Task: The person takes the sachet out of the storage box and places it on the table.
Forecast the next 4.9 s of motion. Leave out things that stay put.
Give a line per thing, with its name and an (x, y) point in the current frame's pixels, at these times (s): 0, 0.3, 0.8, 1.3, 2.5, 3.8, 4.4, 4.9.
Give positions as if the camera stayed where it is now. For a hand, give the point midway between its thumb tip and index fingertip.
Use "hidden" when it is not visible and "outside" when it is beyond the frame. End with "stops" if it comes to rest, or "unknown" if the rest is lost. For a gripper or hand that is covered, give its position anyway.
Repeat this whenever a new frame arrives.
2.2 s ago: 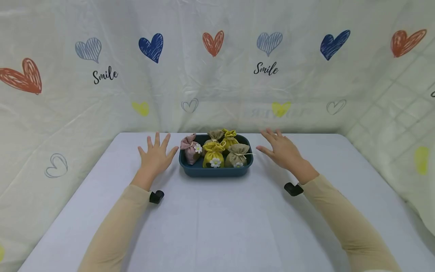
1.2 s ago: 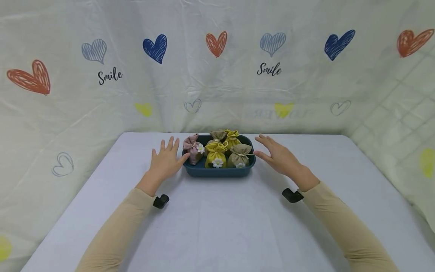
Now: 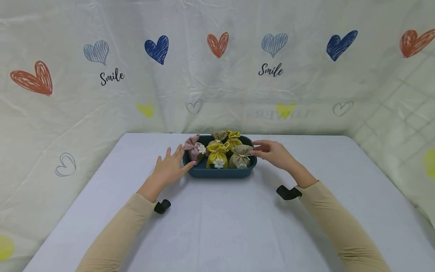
beige sachet with white flower: (241, 158) (241, 158) (241, 158) (239, 158) (240, 157) (242, 152) (244, 150) (249, 149)
right hand: (257, 147) (256, 149) (254, 151) (253, 152) (252, 149) (255, 140) (258, 136) (264, 134)

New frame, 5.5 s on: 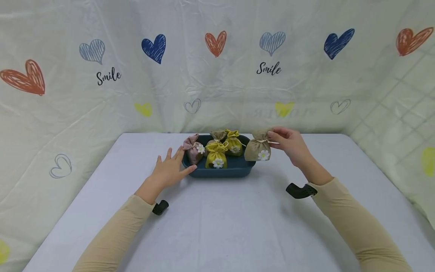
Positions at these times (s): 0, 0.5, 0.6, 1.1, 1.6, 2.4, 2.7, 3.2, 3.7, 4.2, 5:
beige sachet with white flower: (258, 147) (270, 143) (272, 144) (282, 144) (288, 142) (296, 145) (298, 146) stops
right hand: (273, 132) (286, 131) (289, 131) (299, 131) (304, 130) (312, 132) (314, 132) (316, 133) stops

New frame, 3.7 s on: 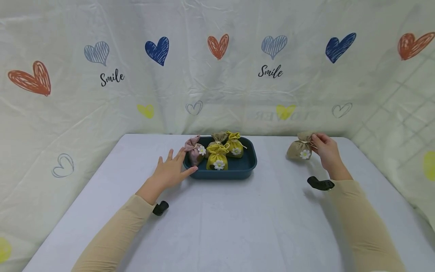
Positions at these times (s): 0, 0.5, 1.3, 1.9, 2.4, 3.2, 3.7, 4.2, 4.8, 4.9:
right hand: (318, 135) (318, 136) (319, 138) (326, 140) (334, 140) (319, 140) (301, 141) (281, 143) (259, 149) (256, 150)

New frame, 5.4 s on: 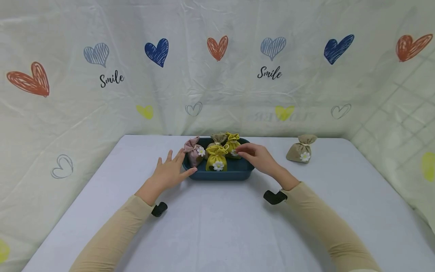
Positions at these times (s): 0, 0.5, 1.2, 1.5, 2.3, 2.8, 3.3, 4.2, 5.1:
yellow sachet with white flower: (217, 159) (217, 159) (217, 159) (216, 159) (217, 158) (219, 158) (223, 154) (234, 149) (249, 147)
right hand: (243, 152) (235, 152) (229, 153) (229, 152) (228, 152) (229, 150) (234, 145) (247, 139) (264, 136)

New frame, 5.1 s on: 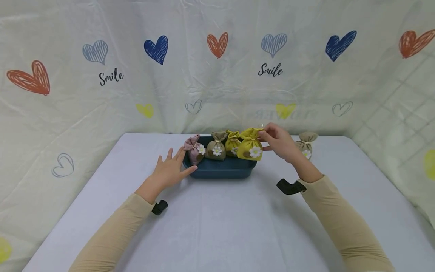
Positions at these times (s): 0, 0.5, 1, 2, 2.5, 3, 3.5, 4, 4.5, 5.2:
yellow sachet with white flower: (249, 146) (260, 145) (269, 146) (296, 146) (305, 149) (316, 149) (327, 149) (331, 151) stops
right hand: (264, 135) (275, 135) (285, 135) (312, 133) (323, 135) (334, 137) (346, 136) (349, 139) stops

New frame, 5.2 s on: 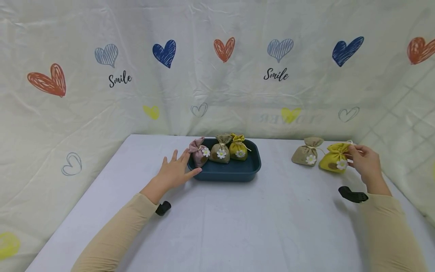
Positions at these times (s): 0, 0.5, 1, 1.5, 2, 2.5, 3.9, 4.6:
right hand: (354, 147) (353, 147) (352, 149) (355, 151) (364, 150) (373, 144) (332, 134) (301, 138)

